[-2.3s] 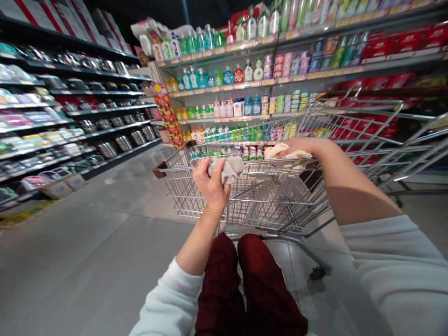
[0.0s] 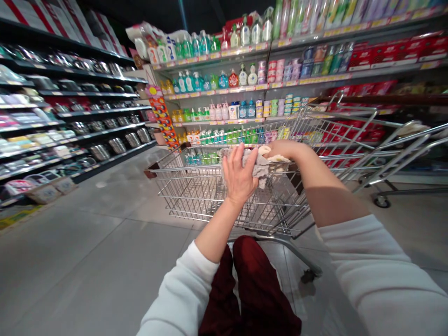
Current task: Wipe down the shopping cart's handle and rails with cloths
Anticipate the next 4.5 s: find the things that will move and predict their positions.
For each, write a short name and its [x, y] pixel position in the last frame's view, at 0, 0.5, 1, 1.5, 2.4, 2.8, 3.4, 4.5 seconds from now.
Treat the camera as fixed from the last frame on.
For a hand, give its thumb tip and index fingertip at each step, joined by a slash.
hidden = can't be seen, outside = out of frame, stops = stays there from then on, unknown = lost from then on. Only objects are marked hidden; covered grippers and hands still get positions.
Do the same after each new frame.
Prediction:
gray cleaning cloth: [255, 166] [238, 200] [269, 170] [243, 203] [231, 164] stops
cream spotted cloth: [272, 154] [265, 154] [259, 149] [259, 154] [265, 143] [258, 197] [291, 162] [322, 161]
left hand: [254, 172]/[253, 153] [246, 208]/[251, 206] [263, 179]/[270, 162] [250, 215]/[254, 212] [231, 157]/[225, 163] [229, 158]/[225, 163] stops
right hand: [262, 162]/[263, 160] [261, 162]/[262, 161] [260, 160]/[262, 160] [256, 160]/[258, 159] [268, 148]/[260, 134] [258, 206]/[244, 201] [282, 178]/[279, 160] [303, 178]/[307, 158]

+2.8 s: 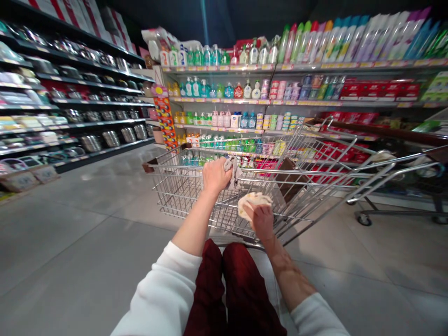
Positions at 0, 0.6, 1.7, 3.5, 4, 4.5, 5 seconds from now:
cream spotted cloth: [253, 203] [288, 174] [316, 175] [346, 216] [309, 223] [363, 206] [313, 175]
right hand: [253, 213]/[240, 206] [279, 188]/[277, 170] [298, 189]/[302, 171] [329, 212]/[341, 204] [298, 225]/[300, 217] [311, 203]/[308, 190] [306, 178]/[304, 170]

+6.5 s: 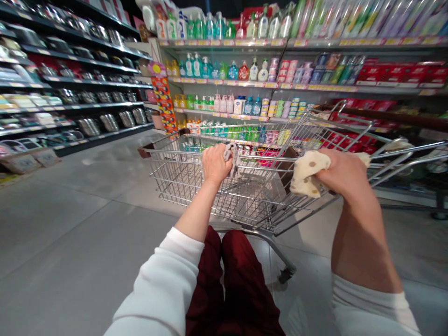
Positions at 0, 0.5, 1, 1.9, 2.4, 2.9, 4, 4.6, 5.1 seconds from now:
gray cleaning cloth: [231, 157] [269, 155] [251, 161] [221, 158] [248, 159] stops
cream spotted cloth: [316, 171] [285, 174] [279, 172] [278, 171] [280, 169] [265, 196] [280, 191] [282, 197] [300, 188]
left hand: [230, 151]/[228, 156] [268, 154]/[261, 155] [253, 155]/[248, 156] [224, 149]/[220, 155] [250, 151]/[244, 155] stops
right hand: [318, 166]/[314, 167] [280, 163]/[279, 162] [279, 164]/[280, 162] [278, 164]/[278, 162] [274, 165]/[274, 157] [259, 207]/[249, 192] [270, 201]/[267, 185] [281, 203]/[276, 194] [284, 196]/[289, 182]

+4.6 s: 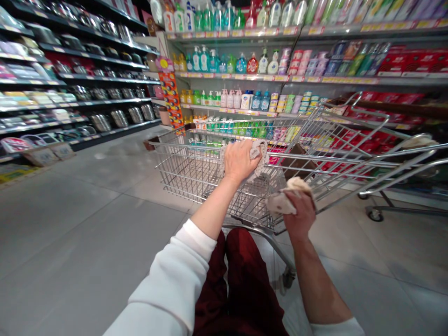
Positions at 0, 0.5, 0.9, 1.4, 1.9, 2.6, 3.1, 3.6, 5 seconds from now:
cream spotted cloth: [290, 196] [309, 187] [284, 208] [343, 174] [288, 206] [365, 171] [294, 215] [376, 174] hidden
right hand: [288, 202]/[283, 192] [292, 194]/[297, 180] [280, 217]/[272, 202] [322, 176]/[333, 163] [282, 211]/[278, 199] [330, 173]/[356, 159] [290, 219]/[287, 208] [349, 169]/[375, 155] unknown

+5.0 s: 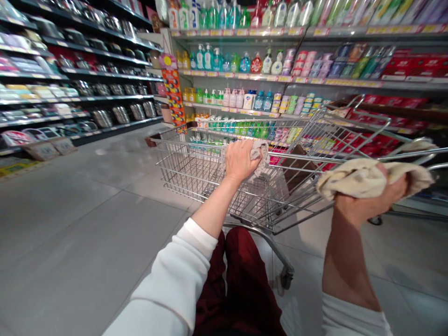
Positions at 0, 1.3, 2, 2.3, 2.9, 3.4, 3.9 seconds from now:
cream spotted cloth: hidden [292, 198] [328, 160] [277, 185] [291, 171] [278, 174] [259, 200]

